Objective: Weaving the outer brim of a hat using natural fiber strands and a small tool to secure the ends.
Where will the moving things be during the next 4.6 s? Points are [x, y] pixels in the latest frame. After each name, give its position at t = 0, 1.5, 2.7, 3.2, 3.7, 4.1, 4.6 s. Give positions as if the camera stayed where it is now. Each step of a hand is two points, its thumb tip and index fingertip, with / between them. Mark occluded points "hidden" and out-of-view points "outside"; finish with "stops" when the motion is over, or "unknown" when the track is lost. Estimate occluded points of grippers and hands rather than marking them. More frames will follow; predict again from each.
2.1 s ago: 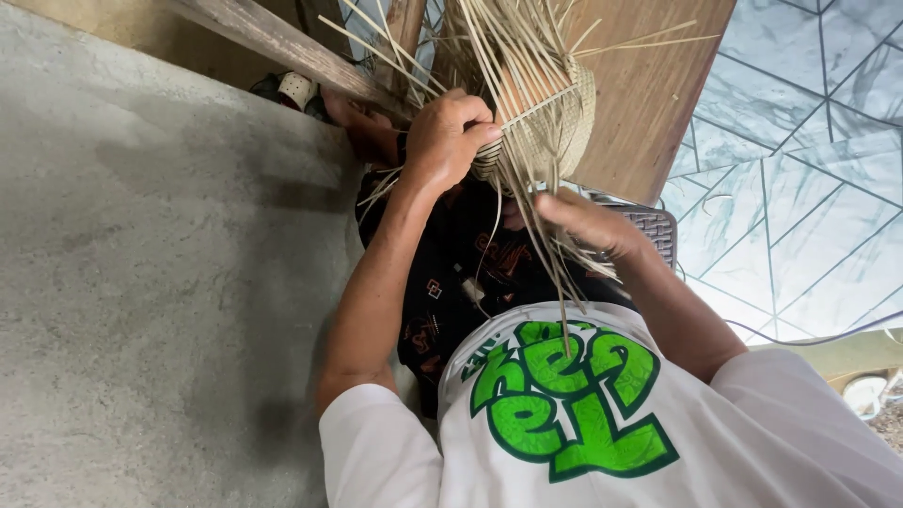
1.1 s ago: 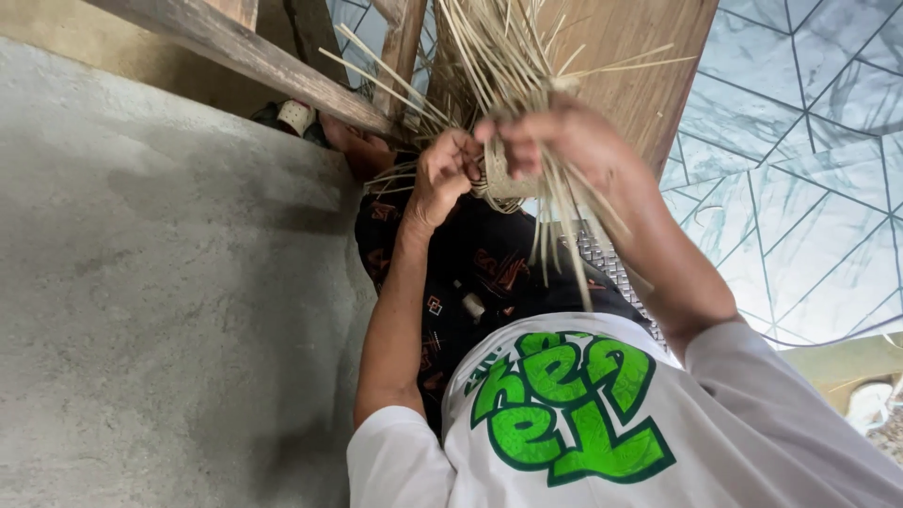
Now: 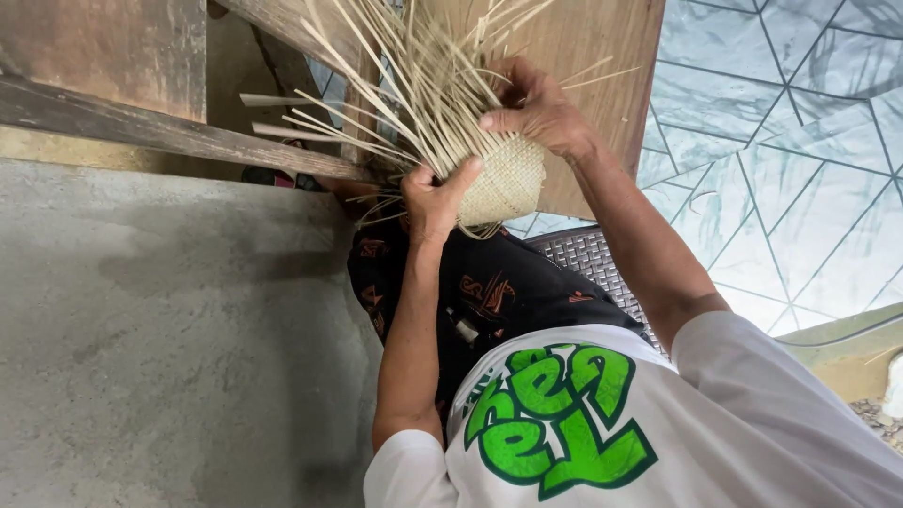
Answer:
partly woven straw hat: [483, 152] [480, 146] [480, 170] [480, 155] [483, 148] [477, 155] [477, 155]
small dark bottle with pale cap: [466, 329] [466, 329] [466, 329] [469, 331] [472, 333] [454, 284] [530, 149]
left hand: [476, 162]/[471, 156] [475, 162]/[447, 177] [388, 209]/[386, 210] [474, 331]/[479, 326] [469, 352]/[472, 327] [456, 306]/[444, 260] [457, 233]/[425, 200]

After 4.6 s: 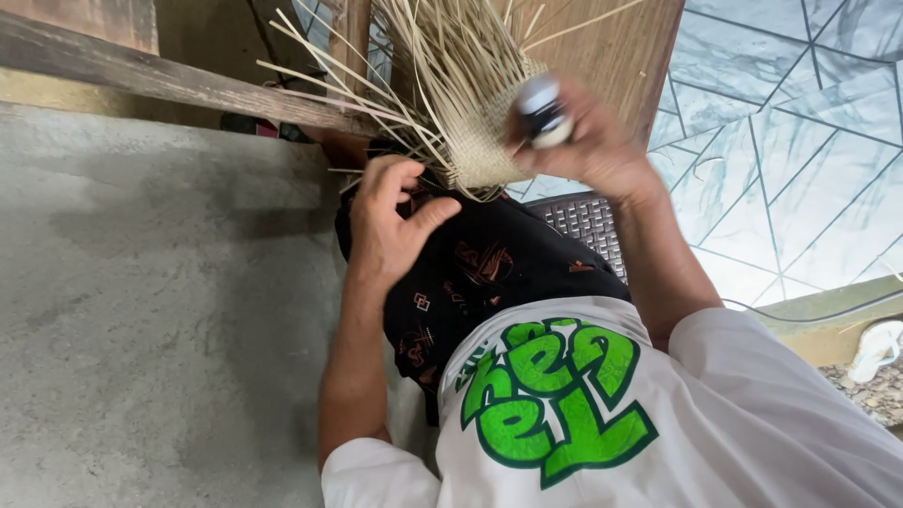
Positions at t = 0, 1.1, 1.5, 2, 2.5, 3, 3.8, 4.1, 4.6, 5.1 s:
partly woven straw hat: [477, 124] [487, 103] [477, 107] [479, 104] [475, 109] [475, 113] [479, 109] [469, 112] stops
small dark bottle with pale cap: [543, 116] [543, 128] [503, 42] [530, 111] [507, 80] [499, 60] [521, 172] [493, 71] [493, 65] [493, 55]
left hand: [457, 205]/[422, 166] [470, 44]/[429, 7] [460, 26]/[419, 10] [485, 53]/[435, 32] [485, 53]/[430, 34] [484, 55]/[433, 34] [478, 66]/[456, 52] [478, 53]/[447, 37] [482, 57]/[451, 40] [483, 55]/[432, 34]
right hand: [511, 162]/[505, 116] [544, 129]/[549, 112] [500, 31]/[504, 45] [533, 100]/[526, 95] [507, 67]/[504, 78] [496, 57]/[497, 66] [514, 169]/[515, 155] [489, 71]/[495, 72] [484, 62]/[490, 70] [492, 49]/[495, 61]

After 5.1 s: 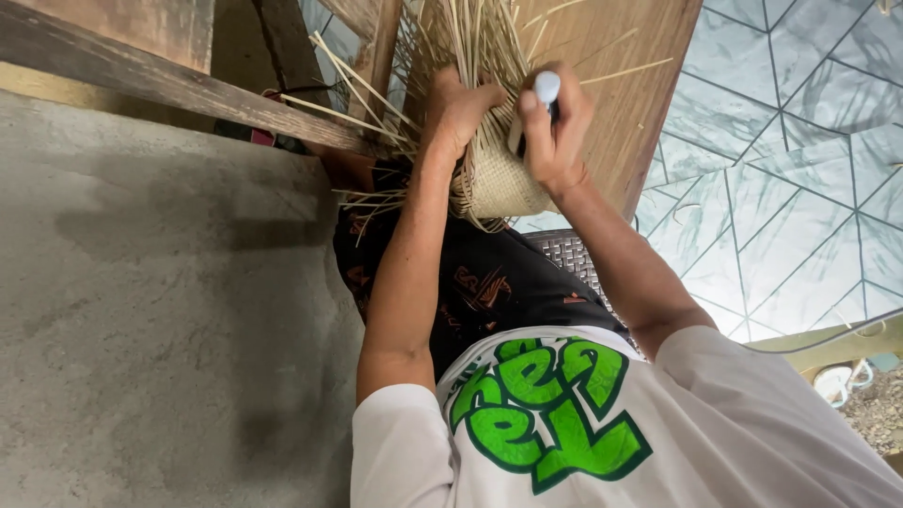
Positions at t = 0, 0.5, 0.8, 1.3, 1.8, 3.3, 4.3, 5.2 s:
small dark bottle with pale cap: [536, 109] [545, 123] [572, 193] [570, 166] [576, 133] [553, 86] [577, 129] [596, 123]
left hand: [506, 97]/[455, 70] [505, 94]/[474, 72] [502, 101]/[472, 77] [502, 98]/[477, 79] [506, 94]/[460, 71] [517, 89]/[460, 65] [516, 91]/[450, 62] [511, 93]/[495, 78]
right hand: [530, 100]/[526, 108] [536, 113]/[531, 123] [566, 178]/[555, 175] [564, 148]/[556, 153] [572, 112]/[564, 114] [551, 73]/[539, 91] [573, 116]/[564, 125] [597, 94]/[587, 113]

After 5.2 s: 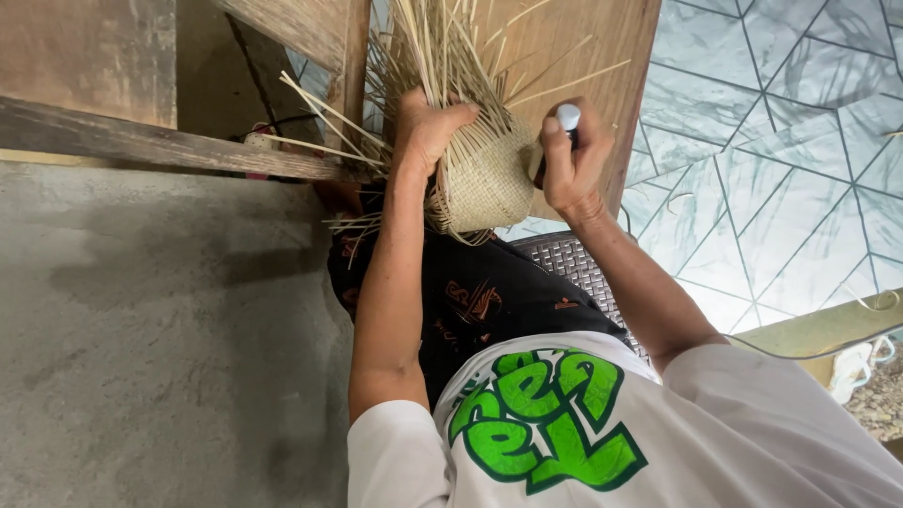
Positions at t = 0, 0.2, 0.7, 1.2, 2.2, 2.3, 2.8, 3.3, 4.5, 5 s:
small dark bottle with pale cap: [559, 137] [537, 92] [536, 85] [536, 78] [533, 86] [549, 110] [551, 119] [545, 120] [532, 76] [519, 82]
right hand: [554, 110]/[550, 127] [533, 69]/[530, 92] [536, 48]/[544, 87] [536, 44]/[545, 82] [532, 49]/[541, 87] [543, 77]/[545, 106] [545, 86]/[541, 111] [539, 87]/[533, 111] [529, 42]/[539, 81] [515, 52]/[523, 87]

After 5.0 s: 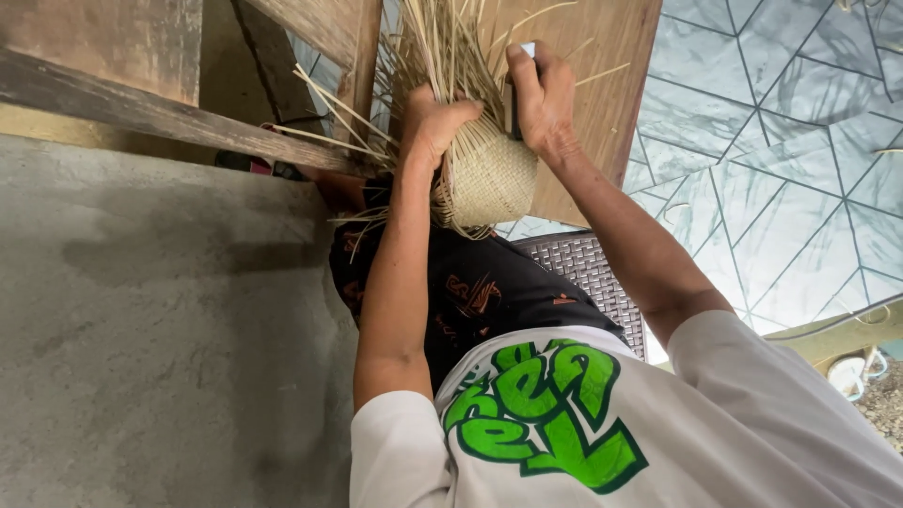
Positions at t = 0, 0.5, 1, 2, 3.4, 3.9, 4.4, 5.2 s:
small dark bottle with pale cap: [521, 82] [527, 78] [522, 92] [523, 113] [529, 210] [524, 190] [528, 167] [520, 144]
left hand: [484, 110]/[464, 98] [486, 109]/[438, 90] [483, 109]/[461, 100] [485, 109]/[438, 91] [480, 116]/[464, 103] [483, 111]/[430, 89] [485, 110]/[428, 88] [485, 106]/[436, 90]
right hand: [517, 52]/[524, 87] [524, 46]/[526, 78] [520, 67]/[523, 97] [526, 94]/[519, 112] [521, 202]/[516, 194] [513, 185]/[510, 180] [524, 155]/[516, 158] [513, 135]/[509, 144]

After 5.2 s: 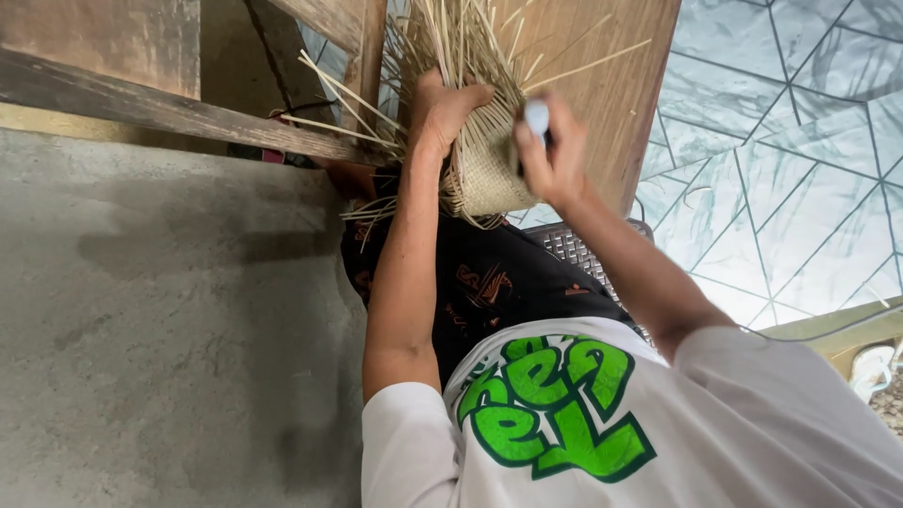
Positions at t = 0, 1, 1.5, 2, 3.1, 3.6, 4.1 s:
small dark bottle with pale cap: [529, 134] [559, 128] [565, 112] [559, 78] [548, 78] [556, 94] [532, 97]
left hand: [494, 94]/[444, 77] [497, 95]/[454, 79] [493, 98]/[478, 86] [493, 99]/[477, 89] [495, 94]/[437, 75] [495, 96]/[437, 74] [493, 97]/[459, 81]
right hand: [522, 125]/[518, 134] [554, 112]/[547, 124] [565, 87]/[556, 104] [556, 54]/[553, 82] [543, 49]/[542, 77] [553, 66]/[548, 90] [530, 81]/[526, 97]

